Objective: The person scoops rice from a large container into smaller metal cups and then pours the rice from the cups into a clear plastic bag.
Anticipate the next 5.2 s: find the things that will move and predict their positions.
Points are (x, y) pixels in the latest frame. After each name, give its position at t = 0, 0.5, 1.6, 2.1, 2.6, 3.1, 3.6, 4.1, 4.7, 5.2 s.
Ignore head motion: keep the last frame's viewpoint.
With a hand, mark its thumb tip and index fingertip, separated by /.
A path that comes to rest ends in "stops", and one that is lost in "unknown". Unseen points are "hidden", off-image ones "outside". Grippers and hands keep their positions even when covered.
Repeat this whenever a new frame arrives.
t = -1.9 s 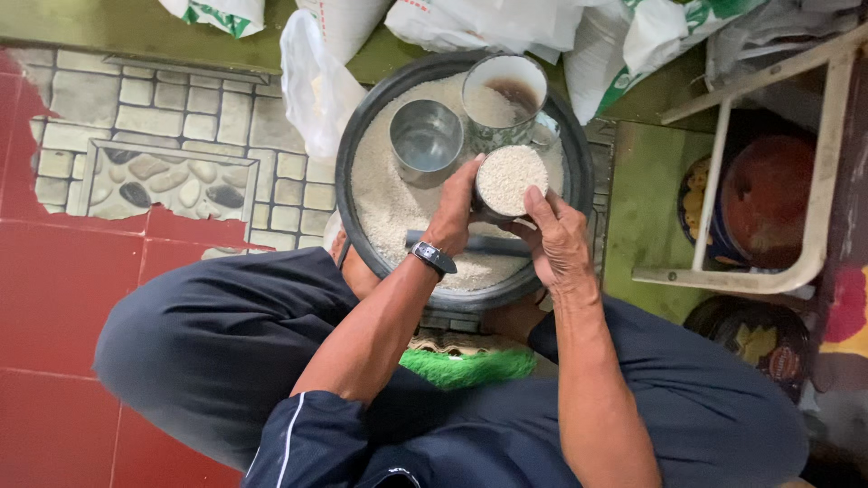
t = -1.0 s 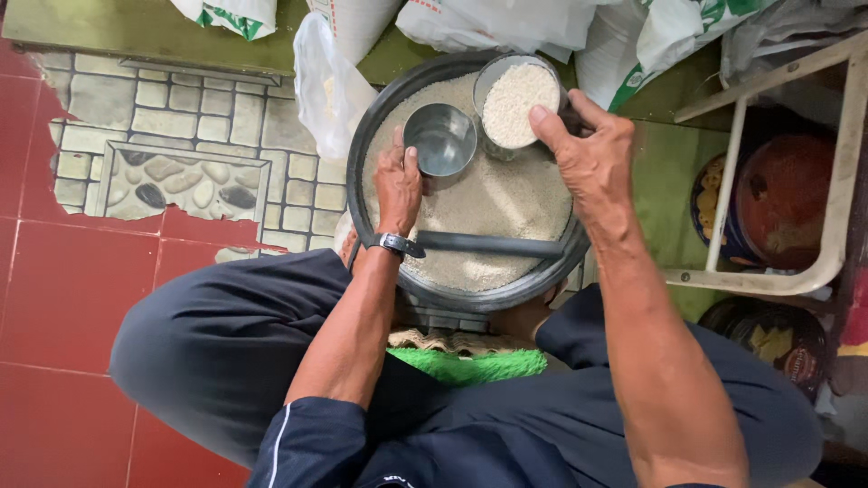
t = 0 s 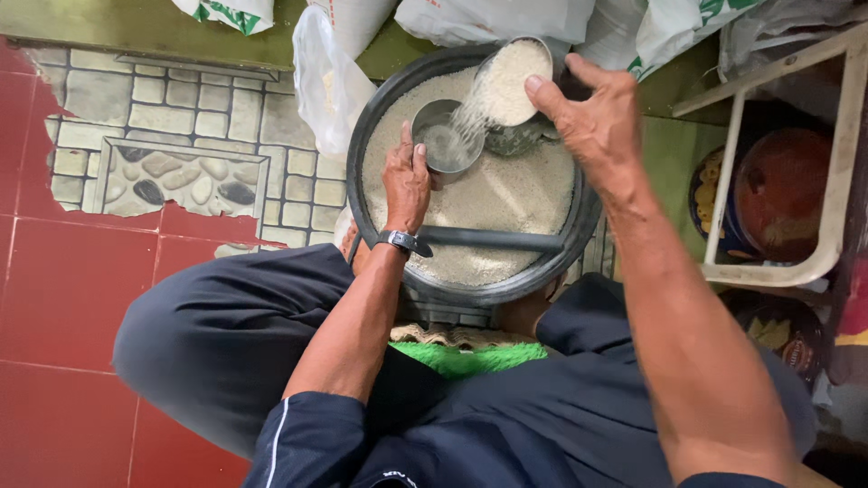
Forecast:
small dark metal cup: (525, 83) (540, 70) (521, 73) (524, 68) (530, 50) (523, 44) (532, 38) (528, 30) (513, 25) (518, 23)
left hand: (420, 147)/(405, 120) (391, 115)/(394, 144) (265, 148)/(276, 145) (255, 130)/(262, 126) (241, 126)/(241, 123) (238, 126)/(238, 123) stops
right hand: (528, 86)/(565, 61) (546, 69)/(586, 36) (524, 70)/(559, 37) (523, 65)/(567, 27) (525, 56)/(569, 11) (510, 52)/(561, 44) (521, 52)/(570, 5) (516, 44)/outside (492, 50)/outside (496, 45)/outside

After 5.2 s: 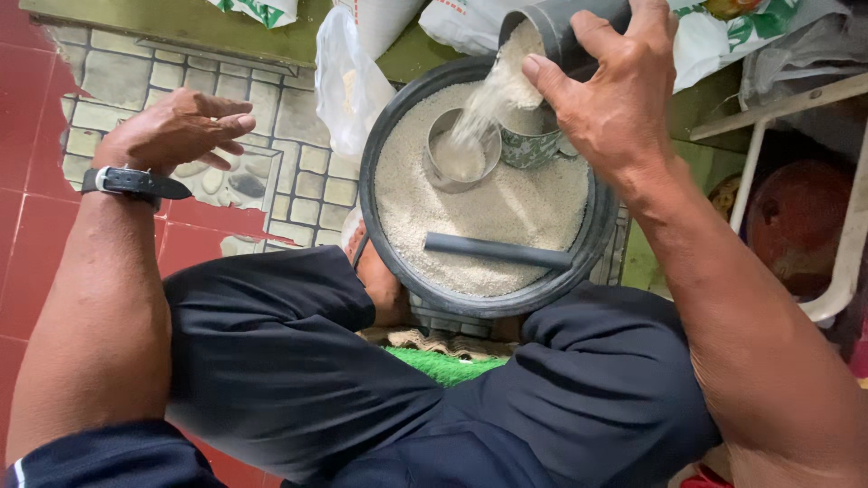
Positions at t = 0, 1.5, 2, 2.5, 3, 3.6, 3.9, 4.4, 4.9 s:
small dark metal cup: (551, 42) (550, 40) (546, 37) (538, 37) (549, 38) (539, 40) (544, 40) (535, 39) (521, 39)
left hand: (255, 125)/(254, 118) (249, 124)/(250, 117) (251, 124)/(252, 119) (250, 125)/(252, 119) (249, 126)/(249, 119) (248, 130)/(250, 137) (249, 128)/(250, 121) (241, 137)/(234, 156) (233, 143)/(240, 142)
right hand: (527, 62)/(575, 20) (522, 63)/outside (520, 65)/outside (511, 69)/(562, 1) (523, 67)/outside (514, 68)/outside (522, 69)/outside (507, 71)/outside (492, 75)/outside

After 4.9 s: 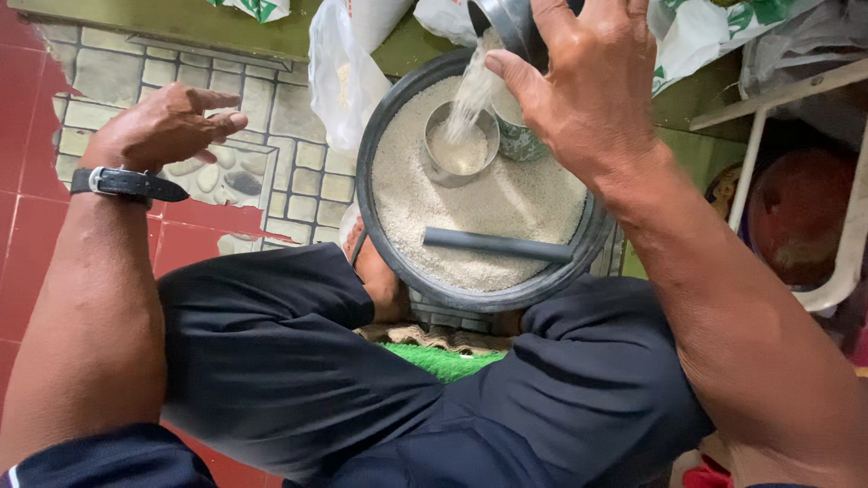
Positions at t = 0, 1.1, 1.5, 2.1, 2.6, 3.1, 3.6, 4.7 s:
small dark metal cup: (517, 24) (515, 22) (533, 21) (529, 21) (533, 21) (527, 20) (534, 31) (489, 194)
green and white enamel mug: (518, 134) (518, 134) (518, 134) (518, 134) (518, 134) (518, 134) (518, 134) (534, 98)
left hand: (226, 138)/(233, 137) (197, 138)/(230, 122) (240, 124)/(236, 119) (234, 128)/(248, 112) (243, 129)/(251, 104) (258, 121)/(248, 77) (291, 120)/(284, 74) (480, 213)/(476, 223)
right hand: (488, 62)/outside (485, 60)/outside (505, 57)/outside (499, 65)/outside (505, 63)/outside (502, 63)/outside (515, 85)/(555, 6) (567, 122)/(564, 124)

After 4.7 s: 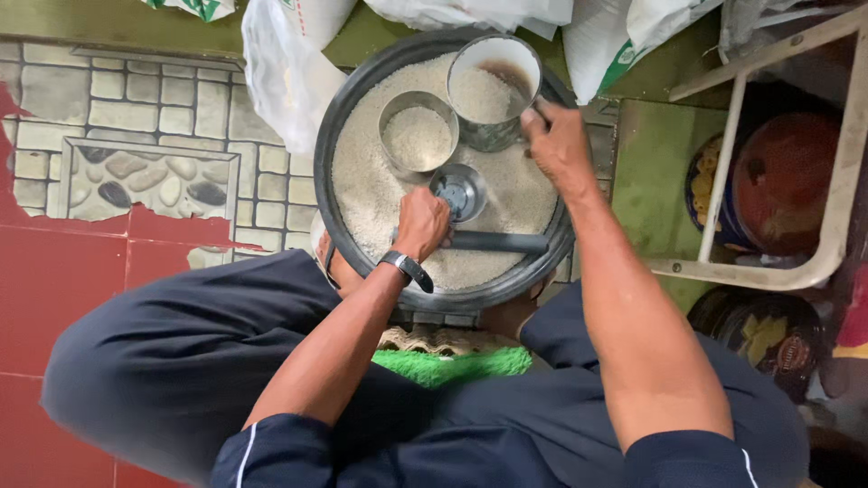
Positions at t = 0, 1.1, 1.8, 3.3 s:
small dark metal cup: (457, 194) (431, 206) (431, 206) (489, 170)
green and white enamel mug: (494, 91) (515, 138) (511, 179) (613, 135)
gray plastic pipe: (481, 241) (463, 248) (461, 255) (461, 255)
left hand: (450, 213)/(448, 223) (496, 252)/(475, 226) (500, 247)/(502, 190) (472, 198)/(478, 204)
right hand: (532, 112)/(531, 114) (522, 194)/(524, 192) (528, 209)/(547, 212) (610, 154)/(660, 179)

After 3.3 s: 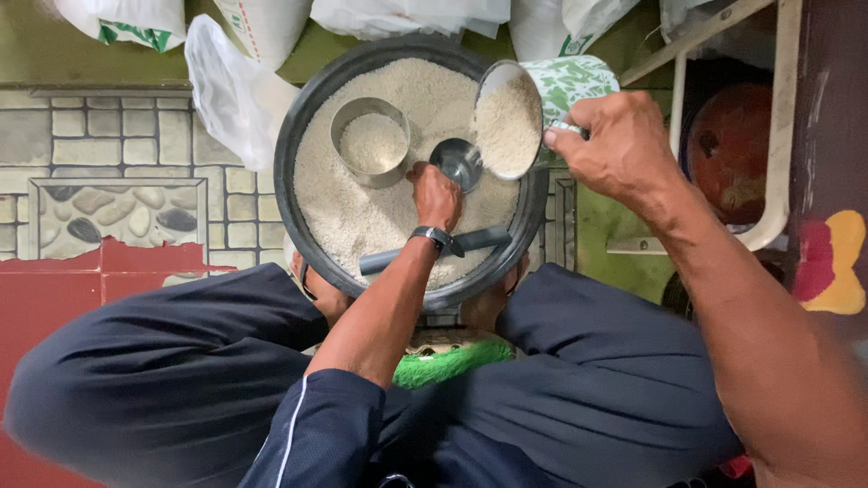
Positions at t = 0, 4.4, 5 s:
green and white enamel mug: (544, 113) (537, 94) (547, 89)
right hand: (550, 133)/(598, 151) (530, 116)/(574, 123) (538, 113)/(586, 135)

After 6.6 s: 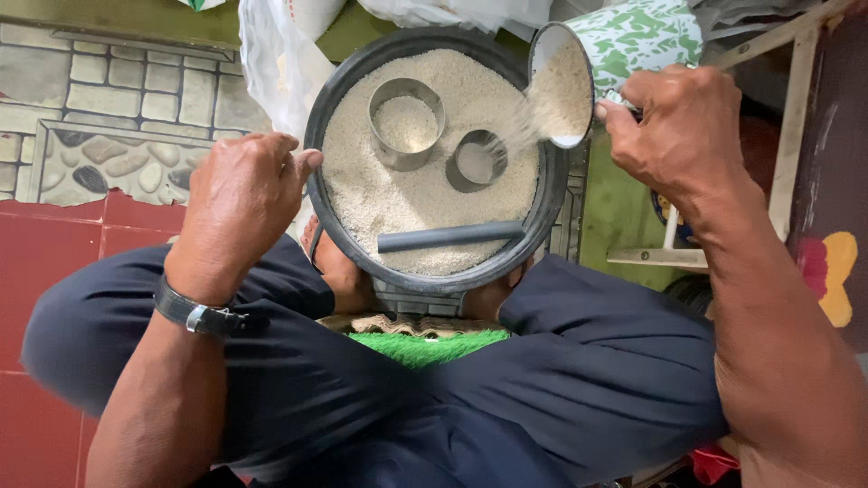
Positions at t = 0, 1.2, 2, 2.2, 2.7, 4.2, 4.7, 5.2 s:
left hand: (314, 161)/(280, 181) (316, 166)/(287, 176) (322, 167)/(292, 175) (327, 170)/(294, 176) (339, 191)/(305, 196) (338, 197)/(301, 195) stops
right hand: (598, 106)/(641, 129) (592, 111)/(636, 129) (594, 113)/(639, 128) (594, 116)/(636, 132) (586, 118)/(623, 129) stops

